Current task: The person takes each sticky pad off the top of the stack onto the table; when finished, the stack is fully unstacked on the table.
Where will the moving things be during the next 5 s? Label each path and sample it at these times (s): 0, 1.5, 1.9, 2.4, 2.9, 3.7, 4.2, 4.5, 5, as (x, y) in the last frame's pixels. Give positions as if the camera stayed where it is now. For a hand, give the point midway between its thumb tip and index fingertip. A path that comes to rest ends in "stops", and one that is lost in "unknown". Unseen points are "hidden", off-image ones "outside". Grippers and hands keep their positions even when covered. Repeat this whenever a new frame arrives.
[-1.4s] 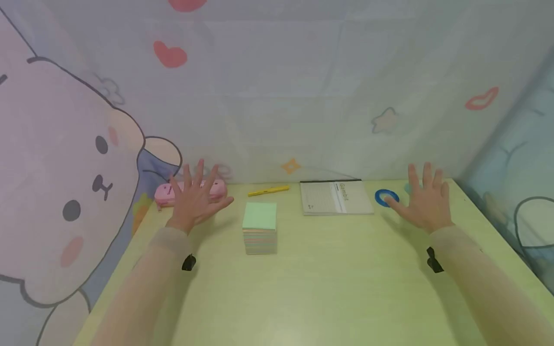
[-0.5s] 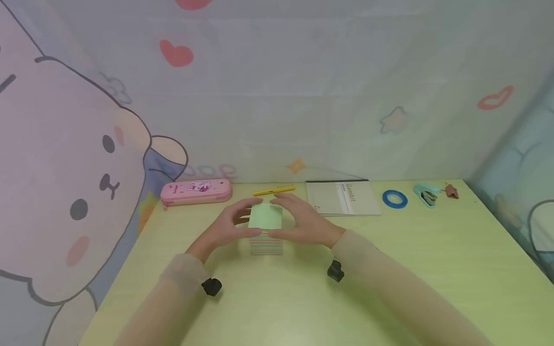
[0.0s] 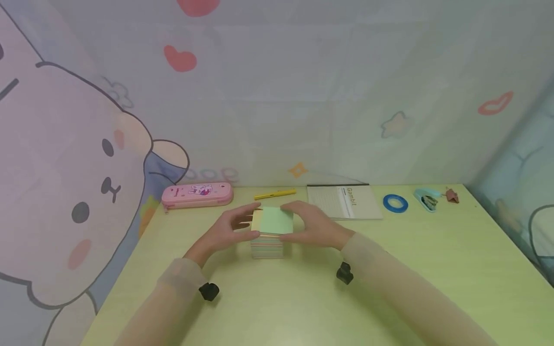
green sticky pad: (277, 221) (299, 244) stops
yellow sticky pad: (258, 221) (258, 221) (258, 221) (258, 221) (282, 225) (331, 242) stops
right hand: (279, 220) (301, 240) (298, 237) (267, 218) (282, 221) (325, 237) stops

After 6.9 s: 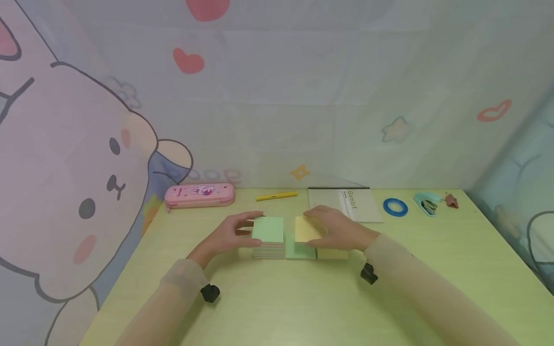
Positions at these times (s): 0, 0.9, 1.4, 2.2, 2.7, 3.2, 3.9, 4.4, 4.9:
yellow sticky pad: (309, 229) (363, 244) stops
green sticky pad: (268, 229) (268, 229) (268, 229) (268, 229) (268, 229) (267, 230) (298, 230) (366, 234) (394, 243)
right hand: (303, 226) (350, 240) (349, 240) (349, 241) (320, 224) (268, 224) (294, 227) (356, 230) (383, 239)

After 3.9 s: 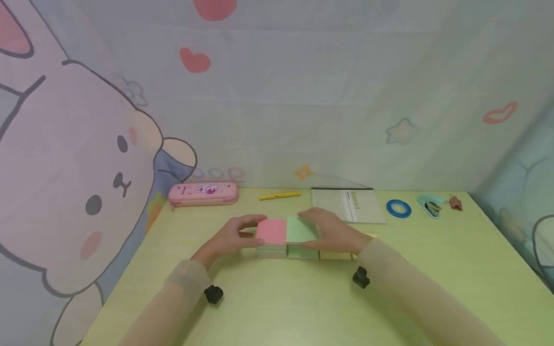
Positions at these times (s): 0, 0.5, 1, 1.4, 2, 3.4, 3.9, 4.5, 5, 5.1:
green sticky pad: (301, 230) (369, 235) (397, 244) stops
pink sticky pad: (271, 231) (271, 231) (271, 231) (271, 231) (271, 231) (271, 231) (272, 231) (300, 245) (298, 265) (299, 268)
right hand: (297, 227) (359, 231) (386, 240) (386, 244) (386, 244) (281, 225) (271, 229) (298, 243) (296, 264) (297, 265)

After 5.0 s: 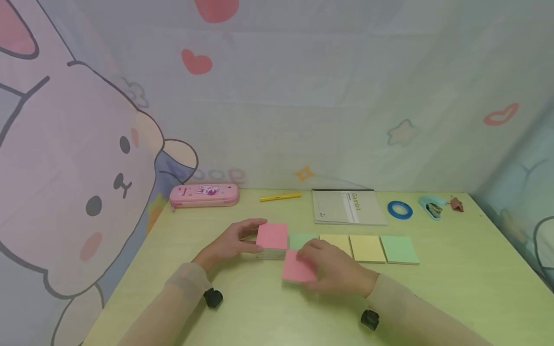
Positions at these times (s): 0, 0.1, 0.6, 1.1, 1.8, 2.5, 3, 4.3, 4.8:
pink sticky pad: (299, 266) (300, 269) (283, 287) (280, 285) (271, 281) stops
pink sticky pad: (272, 235) (272, 235) (272, 235) (272, 235) (272, 235) (272, 235) (272, 235) (310, 248) (315, 288)
right hand: (297, 265) (298, 266) (283, 283) (290, 282) (283, 278) (285, 277) (279, 238) (305, 246) (313, 288)

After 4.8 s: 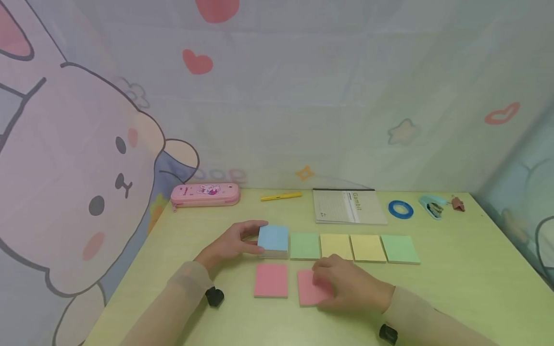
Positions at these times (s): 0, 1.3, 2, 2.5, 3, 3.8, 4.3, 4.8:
blue sticky pad: (273, 238) (273, 238) (273, 238) (273, 238) (273, 238) (303, 243) (335, 252) (347, 275)
right hand: (313, 287) (305, 284) (302, 268) (277, 237) (268, 236) (299, 243) (330, 254) (343, 279)

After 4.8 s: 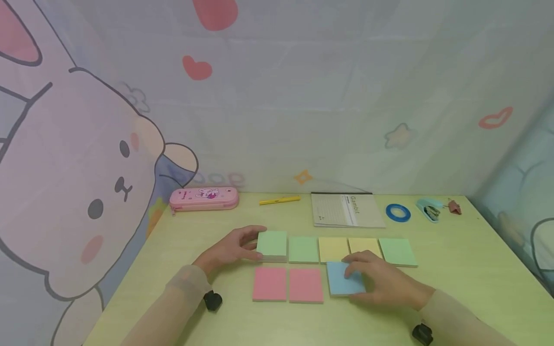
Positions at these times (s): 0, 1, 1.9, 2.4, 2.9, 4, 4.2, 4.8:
green sticky pad: (272, 243) (272, 243) (272, 243) (272, 243) (272, 243) (287, 240) (314, 243) (377, 273)
right hand: (341, 281) (337, 288) (337, 288) (329, 270) (287, 246) (284, 239) (309, 242) (369, 276)

